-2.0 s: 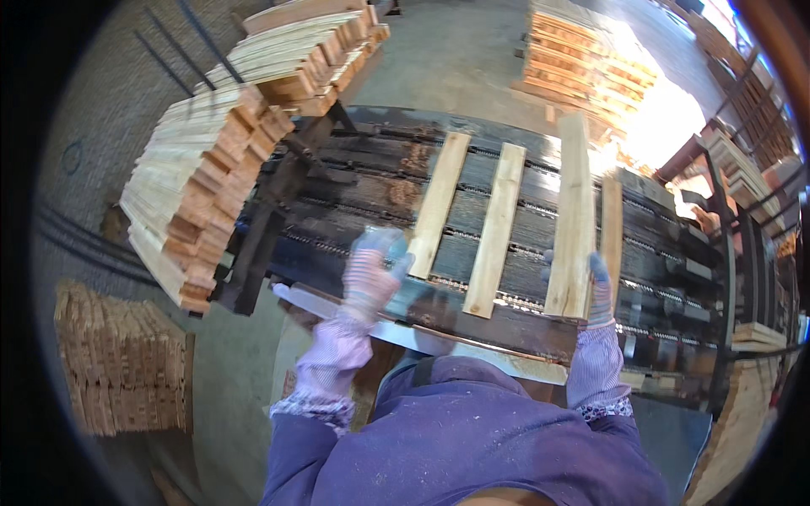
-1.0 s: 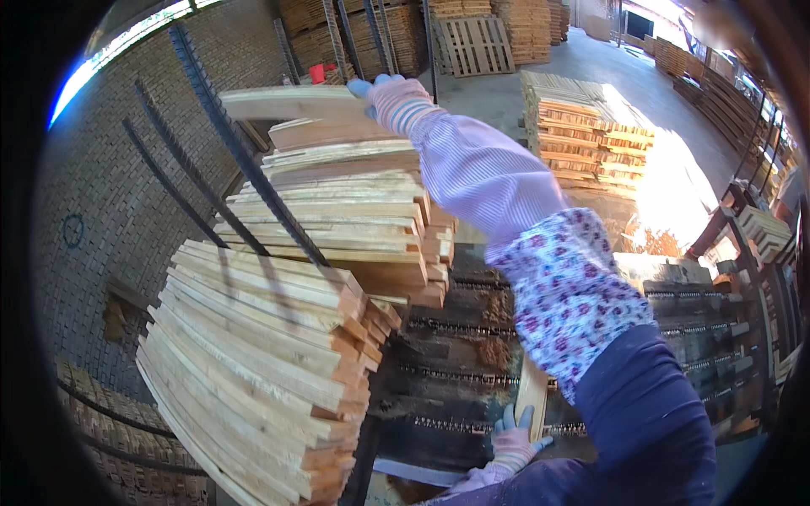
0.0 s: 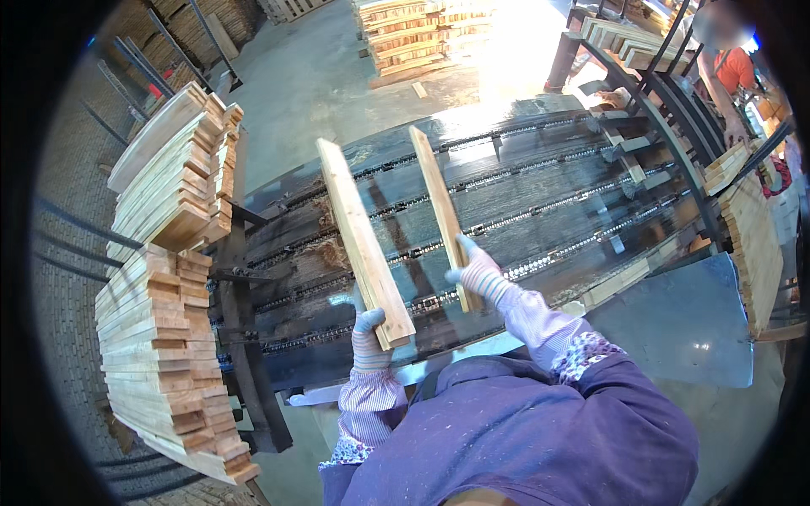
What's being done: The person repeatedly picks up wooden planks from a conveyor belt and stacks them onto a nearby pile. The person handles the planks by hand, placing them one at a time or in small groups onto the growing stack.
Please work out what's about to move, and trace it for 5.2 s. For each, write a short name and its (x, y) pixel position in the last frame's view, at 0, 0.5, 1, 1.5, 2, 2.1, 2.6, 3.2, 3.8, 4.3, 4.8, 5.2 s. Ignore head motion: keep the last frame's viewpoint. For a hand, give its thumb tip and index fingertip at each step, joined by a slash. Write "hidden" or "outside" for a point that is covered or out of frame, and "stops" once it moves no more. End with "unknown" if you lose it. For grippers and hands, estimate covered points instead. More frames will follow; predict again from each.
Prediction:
pale wooden plank: (363, 240) (430, 246) (312, 266) (147, 476) (167, 459) (167, 459) (167, 459) (167, 459) (167, 459) (167, 459) hidden hidden
pale wooden plank: (443, 215) (430, 247) (309, 240) (150, 458) (167, 450) (167, 450) (167, 450) (167, 450) (167, 450) (167, 450) hidden hidden
knotty wooden plank: hidden hidden hidden hidden (105, 291) (105, 291) (111, 286) (113, 294) (117, 301) (100, 281) (408, 41) (332, 19)
short wooden plank: hidden hidden (578, 142) (578, 142) (578, 142) (578, 142) (578, 142) (578, 142) (578, 142) (578, 142) (578, 142) (427, 183)
left hand: (380, 311)/(377, 282) (476, 304)/(450, 279) (479, 388)/(396, 323) outside/(166, 501) (179, 467)/(159, 456) (180, 468)/(160, 457) (182, 477)/(165, 460) (182, 471)/(166, 457) (181, 470)/(165, 456) (184, 492)/(164, 483) (424, 312)/(397, 284) (455, 243)/(422, 217)
right hand: (448, 277)/(457, 235) (460, 278)/(453, 256) (444, 342)/(379, 260) (162, 483)/(134, 454) (136, 234)/(119, 235) (156, 239)/(135, 244) (181, 270)/(140, 286) (166, 258)/(145, 276) (146, 271)/(140, 280) (92, 263)/(89, 242) (475, 131)/(460, 46) (469, 125)/(462, 70)

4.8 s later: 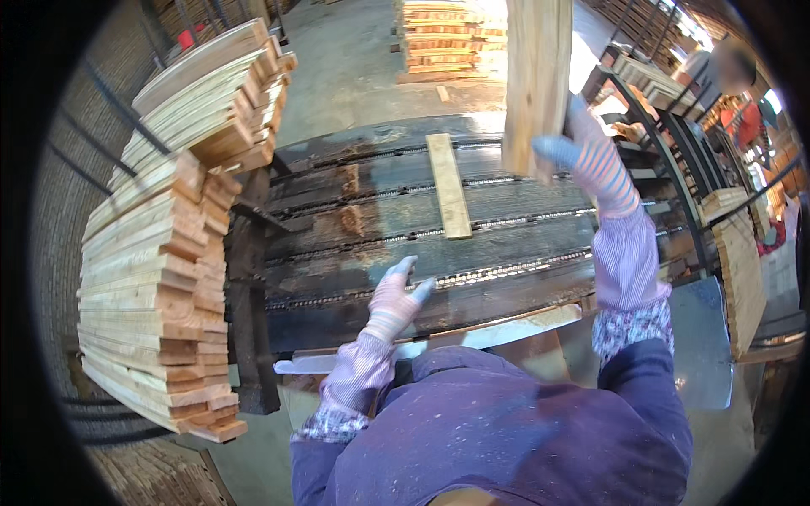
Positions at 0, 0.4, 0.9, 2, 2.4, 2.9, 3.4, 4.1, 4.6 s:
knotty wooden plank: (537, 76) (464, 29) (197, 55) hidden hidden hidden hidden hidden hidden
short wooden plank: (448, 185) (425, 170) hidden hidden hidden hidden hidden hidden hidden
tan wooden plank: hidden hidden (554, 156) (540, 190) (543, 194) (520, 185) outside (226, 24) (240, 11)
left hand: (432, 284)/(409, 257) (458, 237)/(432, 208) (406, 218)/(389, 190) (294, 2)/(266, 5) (535, 239)/(524, 233) (528, 267)/(512, 261) (494, 313)/(453, 280) (218, 470)/(169, 468) (319, 462)/(172, 450)
right hand: (534, 139)/(531, 79) (518, 136)/(520, 95) (242, 32)/(231, 26) (542, 247)/(554, 223) (540, 235)/(526, 228) (532, 258)/(517, 242) (474, 69)/(469, 44) (300, 1)/outside (324, 252)/(238, 127)

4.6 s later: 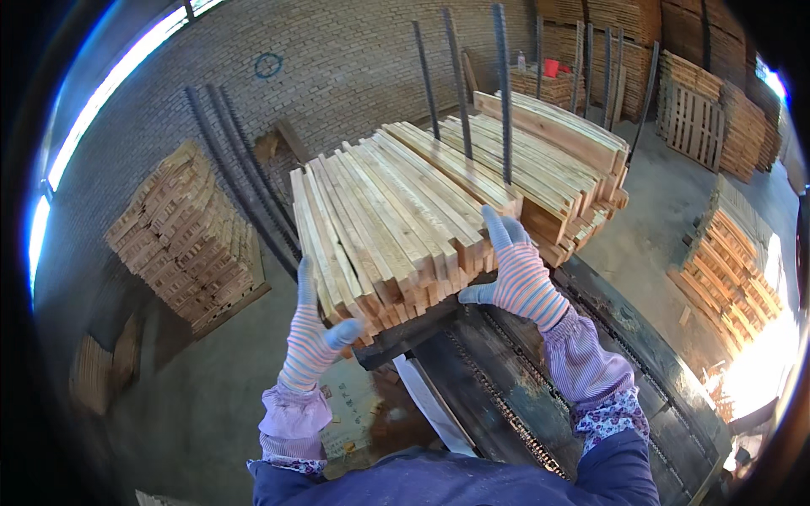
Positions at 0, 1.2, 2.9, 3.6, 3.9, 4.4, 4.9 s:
reddish wooden plank: hidden hidden (596, 394) (542, 387) (521, 382) (539, 387) (516, 374)
tan wooden plank: hidden hidden (613, 437) (613, 437) (613, 437) (594, 403) (622, 423)
left hand: (354, 326)/(312, 255) (356, 297)/(330, 243) (331, 204)/(322, 189) (493, 451)/(501, 409) (470, 416)/(476, 383) (481, 447)/(488, 403) (455, 432)/(457, 394)
right hand: (463, 297)/(489, 207) (444, 304)/(446, 229) (547, 457)/(549, 437) (469, 460)/(471, 458) (479, 479)/(489, 468) (533, 455)/(568, 444) (580, 469)/(605, 453)

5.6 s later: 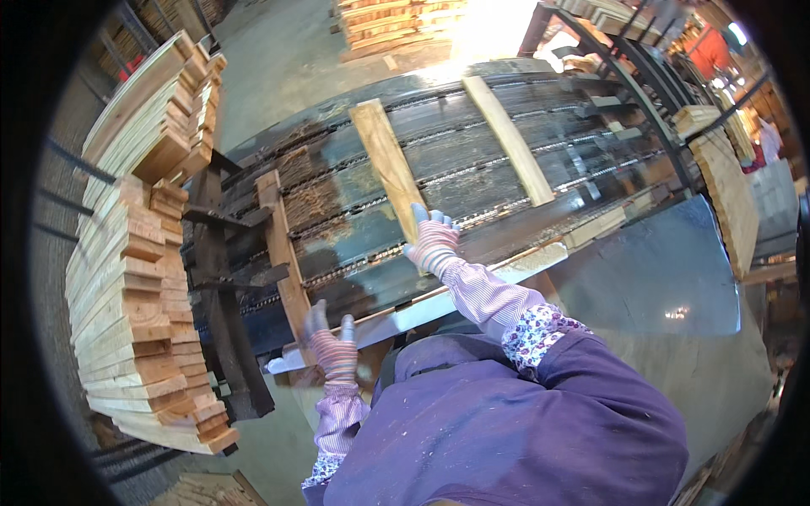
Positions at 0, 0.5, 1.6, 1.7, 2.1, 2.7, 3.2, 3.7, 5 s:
tan wooden plank: (392, 171) (399, 198) (427, 216) (418, 214) (380, 209) outside (140, 99) hidden hidden
yellowish wooden plank: (390, 175) (395, 202) (417, 219) (407, 218) (370, 209) outside (144, 101) hidden hidden
pale wooden plank: (509, 139) (509, 139) (492, 240) (472, 251) (393, 321) outside (108, 134) hidden hidden
yellowish wooden plank: hidden hidden (529, 102) (529, 102) (529, 102) (529, 102) (529, 102) hidden (417, 130)
left hand: (348, 320)/(321, 301) (419, 291)/(406, 269) (450, 274)/(436, 260) (436, 290)/(420, 273) (409, 335)/(389, 307) (349, 387)/(339, 376) (366, 462)/(373, 464) (177, 394)/(177, 393) (148, 437)/(133, 421)
right hand: (408, 249)/(420, 206) (413, 269)/(414, 228) (476, 276)/(450, 257) (470, 286)/(448, 265) (410, 331)/(397, 289) (253, 59)/(282, 6) (153, 84)/(145, 60) outside (419, 169)/(441, 142)

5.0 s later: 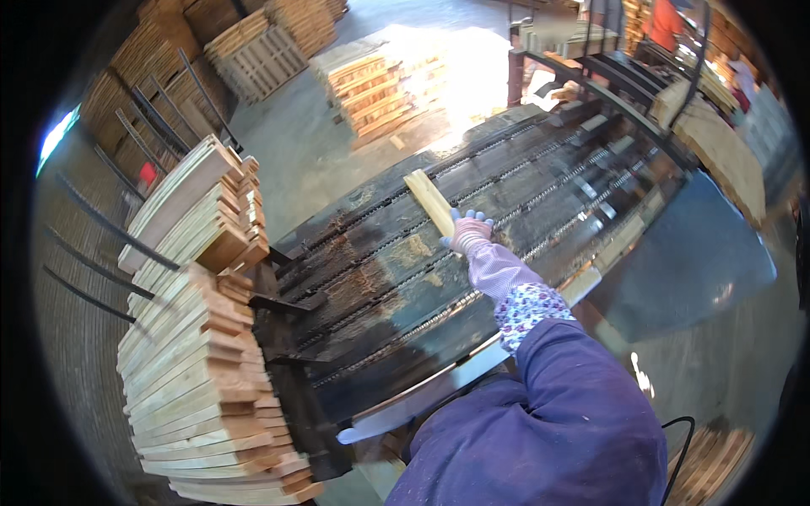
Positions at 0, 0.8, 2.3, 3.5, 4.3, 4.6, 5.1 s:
yellowish wooden plank: (433, 205) (443, 205) (160, 174) hidden hidden hidden hidden
left hand: outside/(181, 497) (468, 268)/(448, 274) (264, 290)/(265, 277) (182, 469)/(156, 452) (178, 425)/(166, 429) (178, 447)/(149, 466) (182, 431)/(157, 456)
right hand: (443, 243)/(458, 211) (466, 242)/(453, 230) (237, 136)/(228, 104) (728, 180)/(744, 165) (728, 130)/(742, 113) (695, 109)/(707, 80) (273, 410)/(235, 432)

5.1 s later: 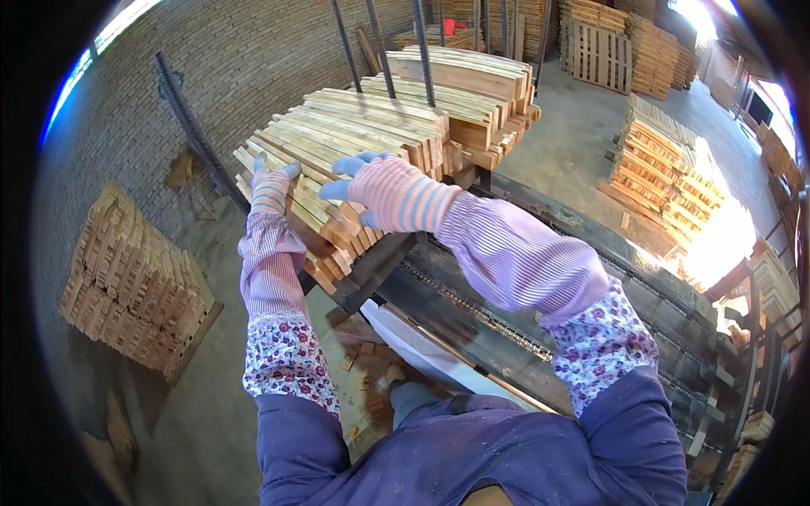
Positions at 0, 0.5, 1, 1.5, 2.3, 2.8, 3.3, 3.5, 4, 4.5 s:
thin knotty wooden plank: hidden (309, 164) (296, 157) (311, 165) (296, 175) (290, 167) (279, 173) (295, 164) (582, 154) (620, 261)
left hand: (301, 162)/(266, 152) (299, 161)/(283, 154) (309, 160)/(304, 156) (300, 170)/(270, 161) (258, 181)/(256, 175) (273, 173)/(271, 166) (263, 176)/(263, 172) (288, 164)/(285, 162) (279, 160)/(275, 155) (444, 270)/(459, 236)
right hand: (362, 212)/(332, 194) (356, 198)/(337, 191) (313, 131)/(317, 141) (344, 186)/(330, 183) (340, 223)/(301, 213) (330, 216)/(310, 187) (282, 172)/(279, 148) (301, 167)/(303, 155) (594, 208)/(583, 179) (654, 324)/(617, 295)

